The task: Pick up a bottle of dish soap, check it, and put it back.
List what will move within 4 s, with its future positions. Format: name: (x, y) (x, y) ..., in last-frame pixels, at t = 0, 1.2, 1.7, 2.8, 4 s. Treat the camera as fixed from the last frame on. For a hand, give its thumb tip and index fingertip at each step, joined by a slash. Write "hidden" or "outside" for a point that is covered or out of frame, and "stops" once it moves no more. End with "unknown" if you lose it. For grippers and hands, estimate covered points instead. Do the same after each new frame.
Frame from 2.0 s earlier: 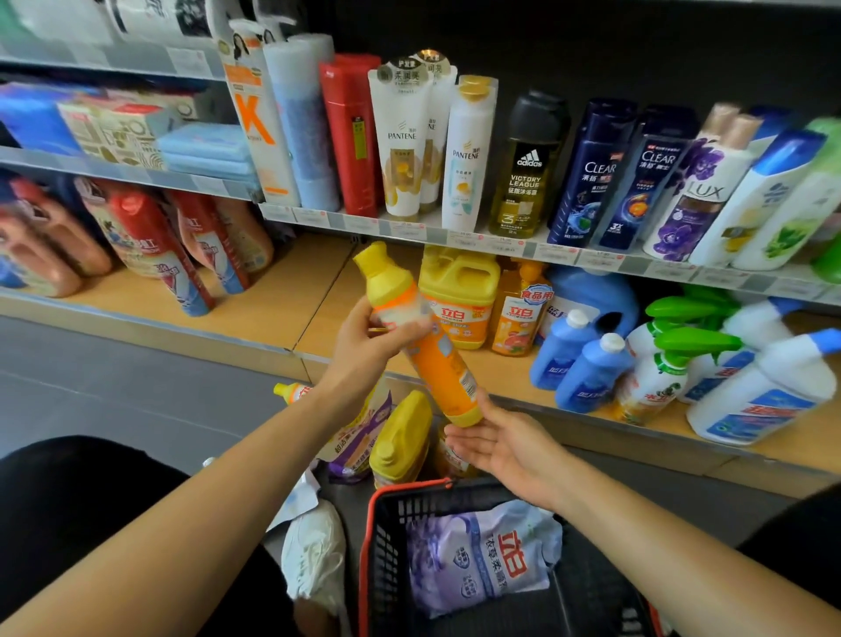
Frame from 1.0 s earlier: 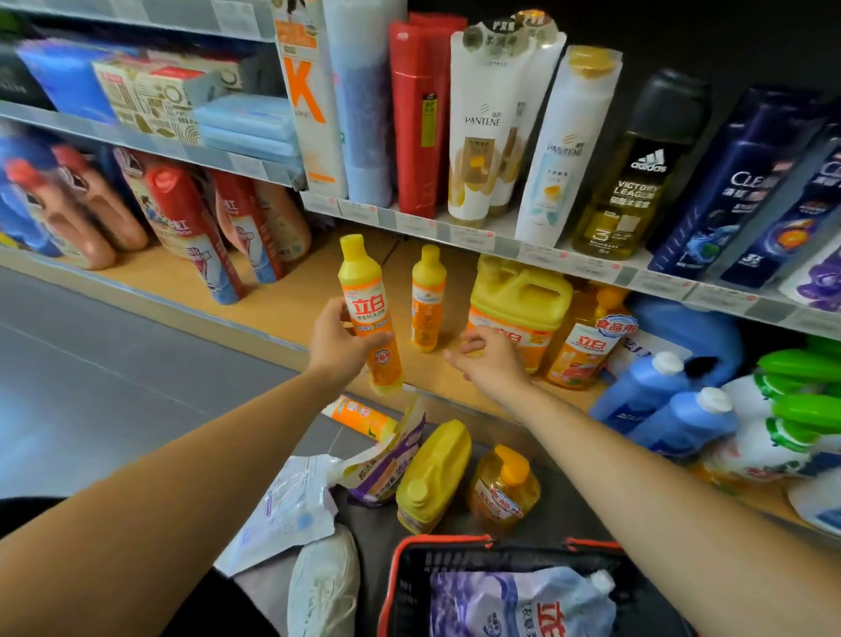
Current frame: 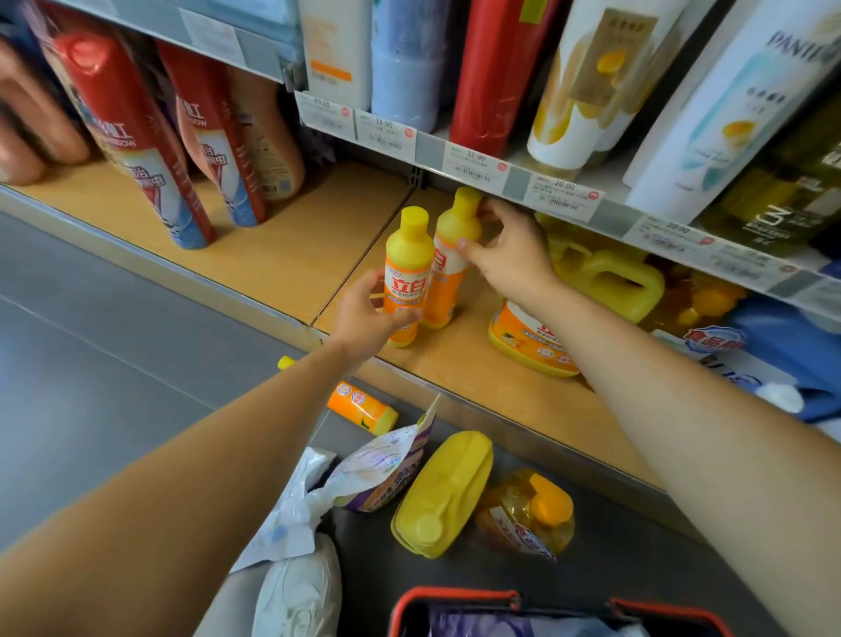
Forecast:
slim yellow dish soap bottle with orange label: (407, 277) (470, 263) (483, 233) stops
slim yellow dish soap bottle with orange label: (449, 259) (502, 215) stops
slim yellow dish soap bottle with orange label: (347, 401) (347, 401) (347, 401) (339, 387) (343, 381)
left hand: (422, 308)/(402, 270) (457, 320)/(455, 275) (327, 354)/(324, 349) (346, 385)/(298, 354) (361, 368)/(320, 383)
right hand: (455, 241)/(466, 210) (465, 289)/(486, 264) (438, 387)/(437, 371) (458, 396)/(457, 371) (458, 387)/(458, 359)

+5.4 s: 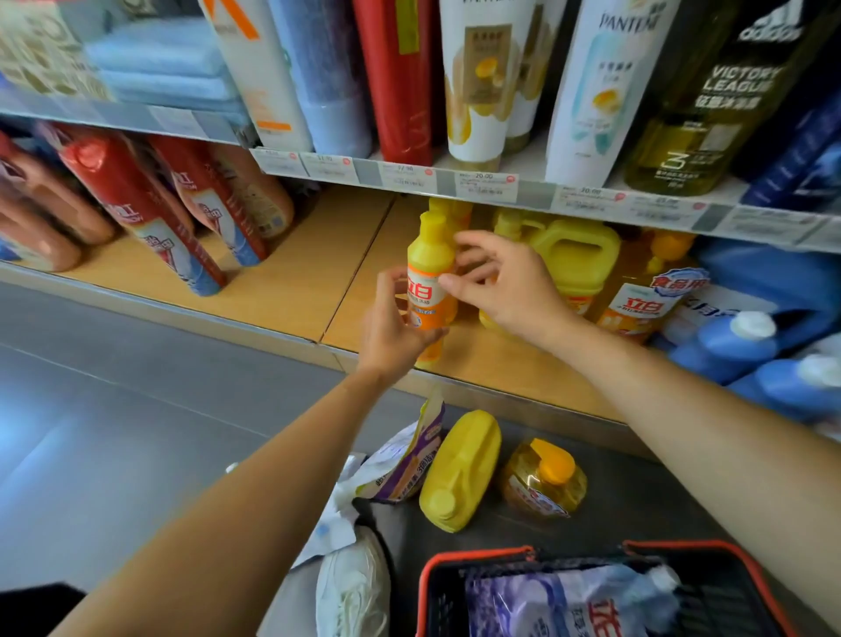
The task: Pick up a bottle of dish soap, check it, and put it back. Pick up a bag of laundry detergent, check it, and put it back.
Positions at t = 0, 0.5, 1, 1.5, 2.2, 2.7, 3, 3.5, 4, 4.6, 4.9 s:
slim yellow dish soap bottle with orange label: (428, 286) (434, 300) (434, 318) (416, 314) (416, 314) (416, 314) (416, 314) (415, 319) (419, 316) (429, 317) (442, 320)
purple and white detergent pouch with yellow top: (401, 460) (401, 460) (407, 460) (390, 455) (331, 404) (286, 280) (317, 280) (337, 269) (342, 250) (348, 260) (348, 260)
purple and white detergent pouch with yellow top: (328, 515) (328, 515) (328, 515) (328, 515) (328, 515) (328, 515) (328, 515) (328, 515) (328, 515) (285, 531) (275, 519)
left hand: (452, 330)/(415, 276) (454, 349)/(420, 293) (390, 503)/(376, 459) (345, 458)/(338, 451) (249, 336)/(252, 322) (316, 308)/(283, 279) (352, 330)/(310, 295) (384, 315)/(310, 271) (380, 317)/(333, 279) (328, 463)/(329, 448) (289, 450)/(283, 453)
right hand: (438, 281)/(451, 237) (427, 265)/(442, 248) (432, 290)/(443, 265) (434, 412)/(424, 391) (349, 325)/(363, 345) (305, 202)/(325, 226) (359, 226)/(368, 233) (441, 287)/(426, 259) (429, 286)/(419, 247) (429, 312)/(442, 242) (460, 337)/(472, 292)

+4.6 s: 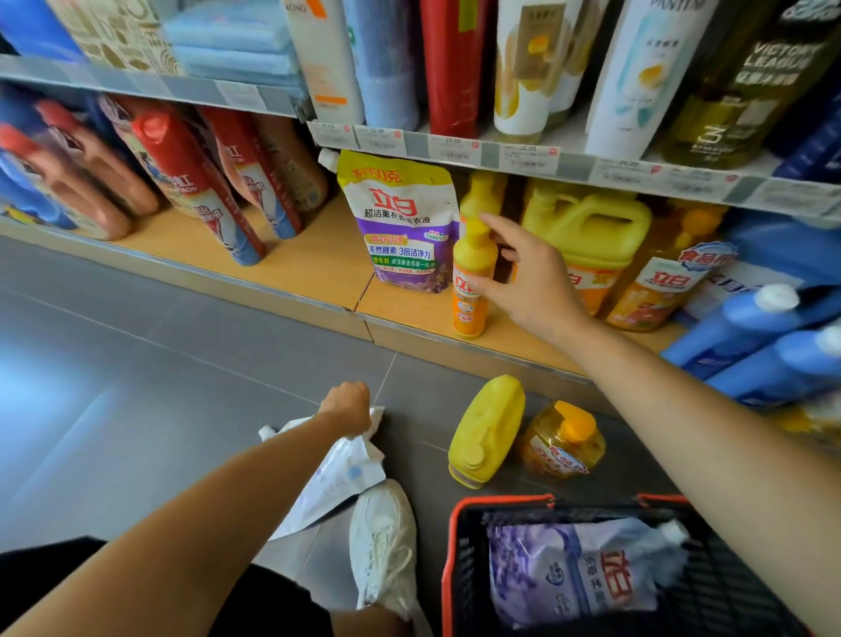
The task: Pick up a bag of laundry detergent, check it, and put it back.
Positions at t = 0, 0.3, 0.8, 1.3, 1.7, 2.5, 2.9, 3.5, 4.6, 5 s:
purple and white detergent pouch with yellow top: (328, 473) (325, 456) (344, 446) (379, 527) (668, 552) (564, 483) (548, 354) (439, 341) (374, 251) (390, 240)
left hand: (361, 421)/(361, 408) (329, 405)/(324, 407) (299, 357)/(303, 344) (265, 335)/(276, 318) (451, 404)/(446, 345) (480, 384)/(481, 370) (415, 324)/(422, 337) (389, 319)/(358, 311) (418, 287)/(362, 257) (426, 286)/(373, 251)
right hand: (468, 278)/(482, 213) (497, 301)/(510, 258) (444, 390)/(434, 330) (445, 369)/(438, 365) (486, 339)/(479, 320) (634, 460)/(621, 419) (671, 330)/(676, 345) (446, 191)/(486, 221) (423, 208)/(447, 223) (440, 222)/(444, 224)

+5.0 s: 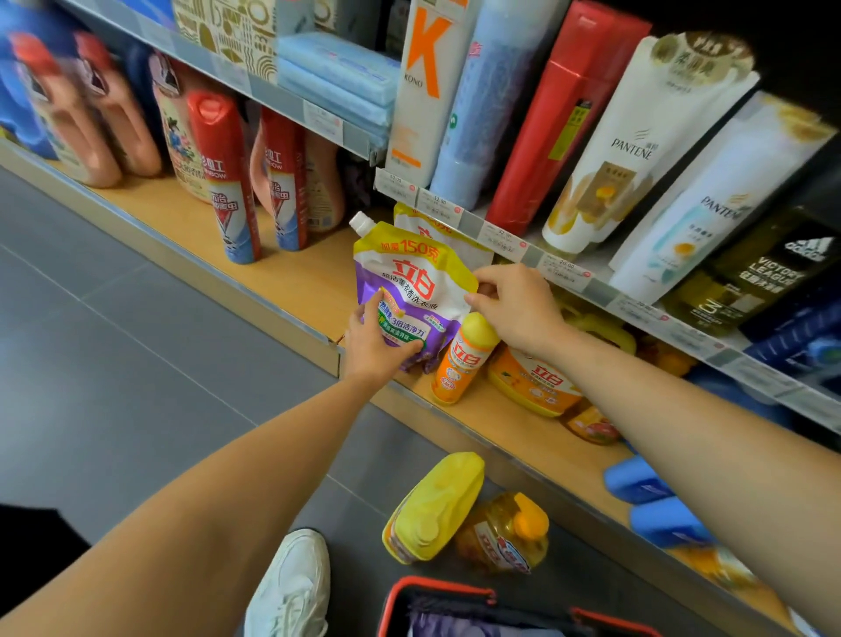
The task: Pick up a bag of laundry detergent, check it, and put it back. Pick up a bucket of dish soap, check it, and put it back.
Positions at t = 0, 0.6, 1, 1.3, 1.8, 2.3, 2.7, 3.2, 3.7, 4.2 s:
large yellow dish soap jug with orange label: (545, 372) (545, 372) (551, 356) (539, 371) (570, 421) (683, 487) outside (734, 585) (706, 580) (719, 634)
large yellow dish soap jug with orange label: (432, 507) (432, 507) (432, 507) (421, 491) (435, 528) (448, 539) stops
left hand: (420, 344)/(379, 295) (463, 409)/(458, 402) (469, 498)/(466, 456) (433, 464)/(434, 432) (455, 517)/(458, 492) (682, 432)/(673, 378) outside (807, 565)/(817, 491) (790, 539)/(801, 493) outside
right hand: (466, 295)/(469, 298) (593, 392)/(624, 358) (584, 371)/(618, 336) (574, 388)/(583, 377) (616, 407)/(625, 417) (795, 471)/(781, 469) outside outside outside outside

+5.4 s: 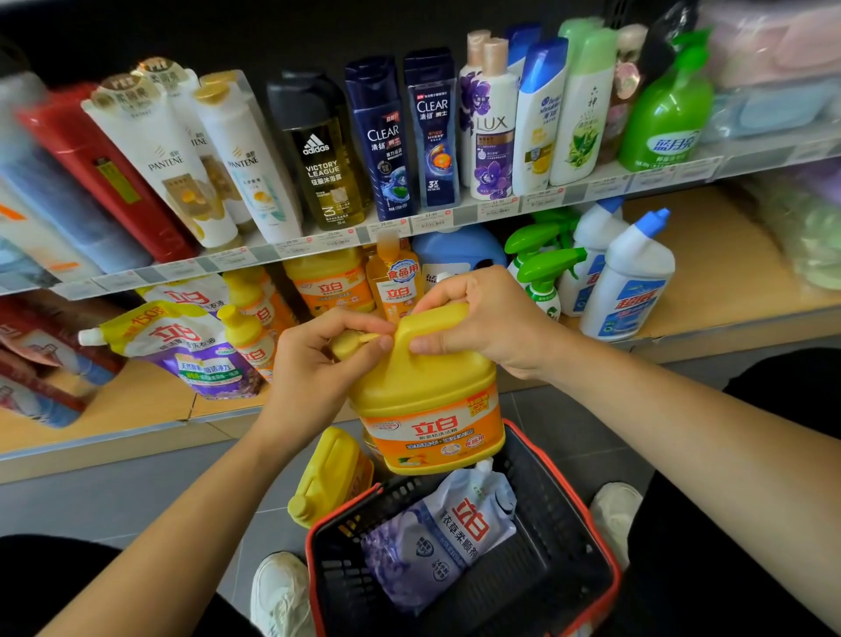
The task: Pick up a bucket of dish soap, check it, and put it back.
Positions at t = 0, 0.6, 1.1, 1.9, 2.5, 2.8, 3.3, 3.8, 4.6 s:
large yellow dish soap jug with orange label: (424, 391) (428, 363) (412, 299) (389, 363) (389, 370) (390, 376) (393, 367) (398, 353) (395, 365)
left hand: (383, 340)/(387, 328) (340, 324)/(367, 315) (359, 350)/(364, 319) (401, 392)/(380, 306) (395, 338)/(390, 317) (361, 324)/(379, 307) (373, 352)/(362, 314) (337, 338)/(331, 302) (310, 312)/(326, 300)
right hand: (409, 344)/(412, 315) (439, 302)/(441, 275) (489, 224)/(485, 228) (402, 412)/(392, 312) (382, 413)/(392, 312) (392, 412)/(397, 319) (396, 391)/(408, 312) (408, 368)/(418, 309) (405, 378)/(405, 315)

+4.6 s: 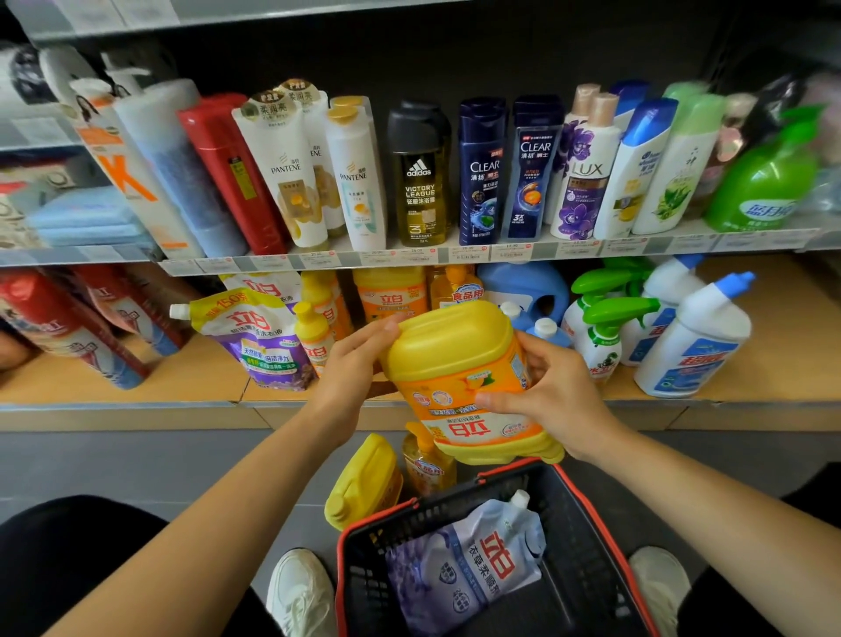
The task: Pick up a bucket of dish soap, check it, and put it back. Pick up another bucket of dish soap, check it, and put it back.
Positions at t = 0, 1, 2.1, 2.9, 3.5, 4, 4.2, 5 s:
large yellow dish soap jug with orange label: (469, 384) (461, 336) (278, 453) (330, 435) (334, 433) (333, 434) (332, 435) (326, 461)
large yellow dish soap jug with orange label: (392, 293) (392, 293) (392, 293) (387, 292) (377, 294) (377, 326) (375, 328) (451, 364)
left hand: (395, 321)/(407, 311) (422, 394)/(429, 410) (304, 408)/(293, 418) (336, 419)/(331, 411) (336, 420)/(327, 421) (336, 419)/(329, 423) (335, 420)/(331, 422) (387, 356)/(387, 310)
right hand: (481, 398)/(487, 337) (494, 321)/(500, 292) (393, 341)/(407, 314) (384, 334)/(415, 299) (378, 319)/(406, 292) (385, 346)/(410, 310) (377, 322)/(392, 310) (443, 323)/(440, 314)

